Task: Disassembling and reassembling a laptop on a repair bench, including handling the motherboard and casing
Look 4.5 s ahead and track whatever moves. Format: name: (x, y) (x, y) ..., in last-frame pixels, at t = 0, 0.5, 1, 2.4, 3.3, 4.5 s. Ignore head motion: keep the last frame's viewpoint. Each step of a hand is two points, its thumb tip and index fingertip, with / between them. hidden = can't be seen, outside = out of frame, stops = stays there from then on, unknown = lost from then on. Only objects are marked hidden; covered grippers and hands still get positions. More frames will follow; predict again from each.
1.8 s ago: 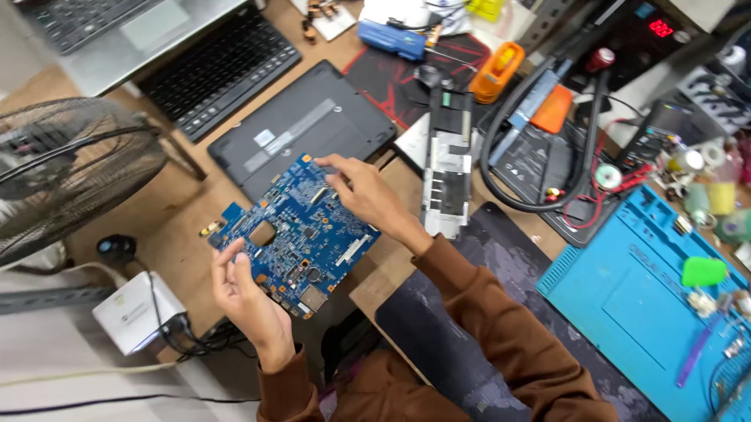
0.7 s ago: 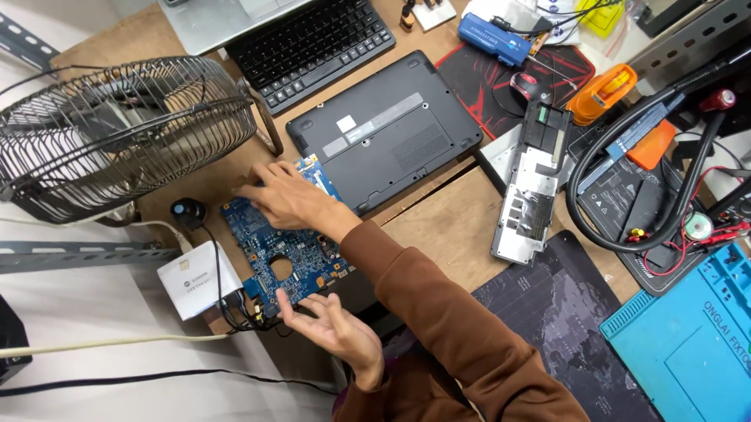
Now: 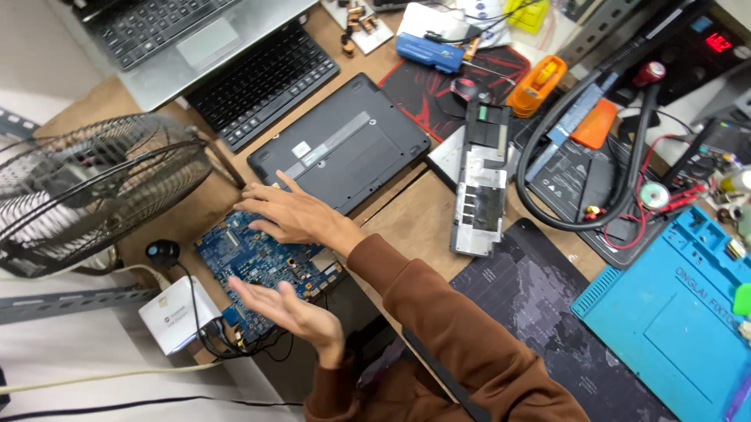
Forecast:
long black and silver cover plate: (482, 179) (482, 179) (480, 188) (681, 273) outside outside
left hand: (279, 284)/(233, 282) (337, 223)/(339, 204) (471, 211)/(472, 181) (632, 283)/(620, 299) (683, 368)/(693, 378) outside
right hand: (252, 227)/(235, 207) (378, 199)/(374, 186) (497, 228)/(517, 196) (623, 339)/(658, 299) outside outside

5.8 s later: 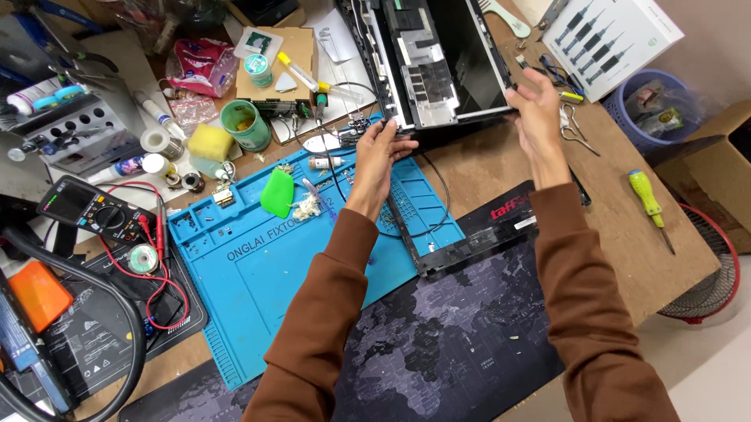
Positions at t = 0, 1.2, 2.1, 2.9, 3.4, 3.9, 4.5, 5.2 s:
laptop LCD screen panel: (452, 49) (487, 194) (484, 187) (489, 187) (526, 185) (524, 198) stops
open laptop chassis with fan: hidden (437, 58) (437, 58) (437, 58) (437, 58) (437, 58) (434, 44) (457, 87)
left hand: (394, 121)/(395, 117) (383, 208)/(390, 194) (406, 179)/(381, 164) (424, 205)/(417, 183) (462, 204)/(465, 191) (409, 123)/(383, 116) (396, 102)/(392, 114) (388, 164)/(388, 147)
right hand: (507, 95)/(523, 69) (601, 156)/(596, 154) (571, 188)/(584, 182) (580, 181)/(591, 179) (605, 186)/(626, 174) (519, 94)/(530, 74) (496, 75)/(505, 68) (543, 113)/(531, 111)

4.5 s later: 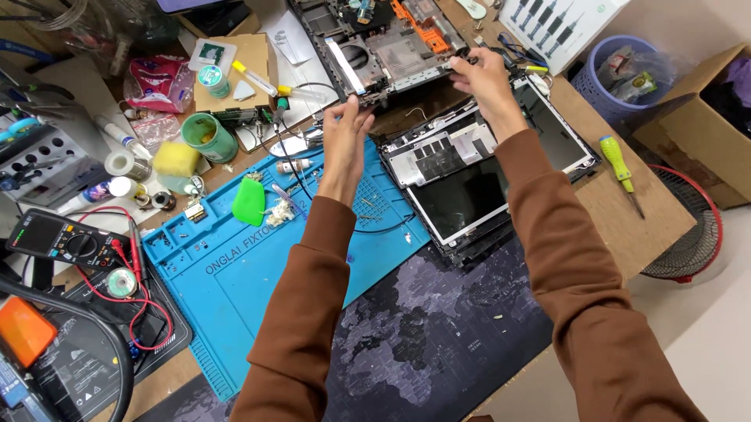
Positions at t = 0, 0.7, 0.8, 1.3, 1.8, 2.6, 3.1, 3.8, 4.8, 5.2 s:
open laptop chassis with fan: (380, 35) (404, 76) (419, 93) (476, 168) (495, 165) (496, 165) (492, 162) (478, 162) stops
left hand: (352, 98)/(350, 110) (349, 161)/(349, 144) (349, 169)/(351, 149) (352, 171)/(362, 159) (374, 156)/(375, 148) (376, 159)/(376, 146) (385, 164)/(382, 142) (367, 155)/(367, 134) (351, 125)/(356, 126) (342, 104)/(347, 99)
right hand: (452, 59)/(461, 51) (496, 93)/(486, 92) (505, 98)/(492, 91) (549, 173)/(546, 166) (556, 198)/(555, 194) (557, 195)/(550, 198) (554, 197)/(545, 204) (546, 170)/(546, 187) (428, 49)/(451, 53) (431, 44)/(460, 57)

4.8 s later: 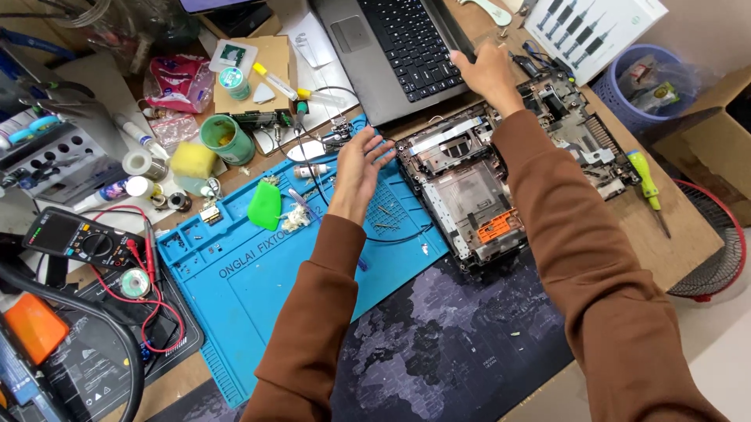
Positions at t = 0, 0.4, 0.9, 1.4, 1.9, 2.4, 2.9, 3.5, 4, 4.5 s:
gray laptop top case with keyboard: (397, 49) (402, 43) (398, 33) (407, 54) (473, 169) (519, 155) stops
left hand: (370, 127)/(375, 128) (364, 106)/(368, 101) (366, 85)/(359, 78) (346, 129)/(342, 112) (340, 158)/(349, 147) (384, 141)/(394, 134) (385, 144)/(402, 139) (382, 153)/(391, 133) (370, 171)/(378, 146) (238, 234)/(244, 216)
right hand: (451, 53)/(474, 57) (455, 48)/(485, 62) (449, 43)/(490, 56) (478, 77)/(479, 95) (579, 185)/(580, 167) (590, 205)/(608, 198) (588, 201)/(603, 195) (612, 205)/(633, 191) (556, 211)/(619, 183) (306, 271)/(319, 278)

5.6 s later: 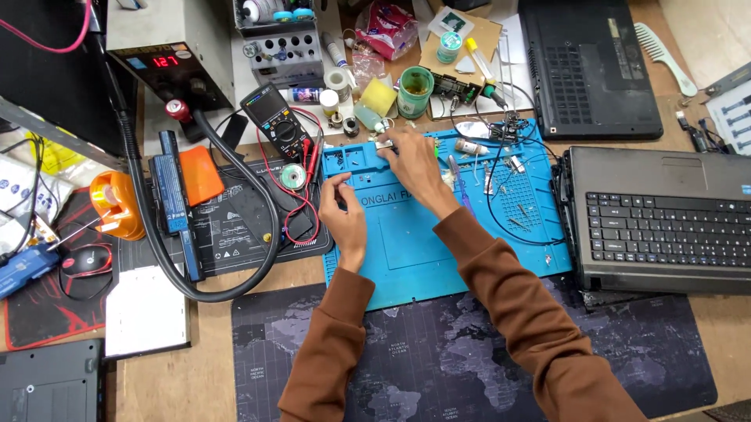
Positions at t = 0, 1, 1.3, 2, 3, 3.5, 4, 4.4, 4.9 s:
closed black laptop with vent grille: (589, 68) (589, 68) (589, 68) (589, 68) (595, 71) (607, 65) (656, 80) (729, 93) (527, 133)
left hand: (339, 185)/(350, 176) (343, 186)/(355, 178) (348, 186)/(359, 178) (534, 151)/(524, 193) (597, 105)/(543, 109) (577, 104)/(552, 111) (606, 112)/(597, 115) (674, 166)/(642, 119) (464, 207)/(465, 175)
right hand: (381, 151)/(379, 141) (372, 159)/(378, 153) (380, 167)/(375, 146) (536, 159)/(557, 176) (632, 100)/(652, 129) (669, 82)/(690, 108) (740, 88)/(742, 109) outside (636, 95)/(659, 111)

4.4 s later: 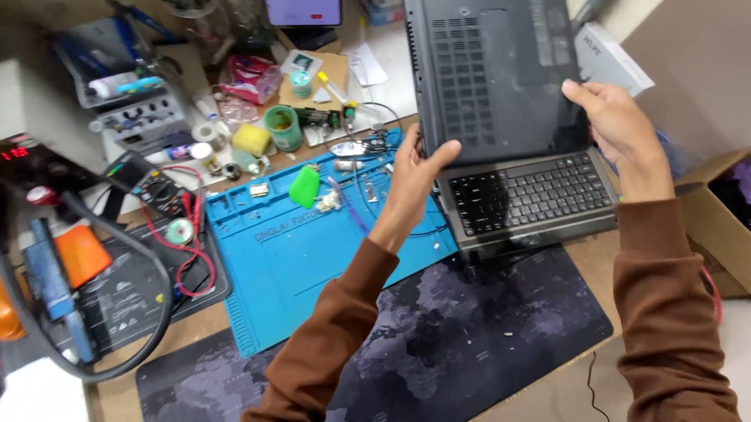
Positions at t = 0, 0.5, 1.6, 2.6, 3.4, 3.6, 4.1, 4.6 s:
closed black laptop with vent grille: (499, 76) (349, 142) (271, 302) stops
purple toothbrush: (352, 211) (352, 211) (352, 211) (360, 222) (107, 94) (110, 97) (133, 110) hidden
left hand: (455, 143)/(439, 110) (292, 219)/(303, 190) (272, 354)/(301, 354) (159, 267)/(166, 251) (104, 247)/(136, 235) (105, 248)/(137, 234) (105, 248)/(137, 236) (109, 249)/(132, 234)
right hand: (565, 83)/(558, 102) (413, 94)/(441, 102) (254, 235)/(279, 225) (327, 185)/(323, 169) (125, 81)/(119, 75) (130, 90)/(118, 80) (152, 109)/(136, 90) (293, 230)/(290, 196)

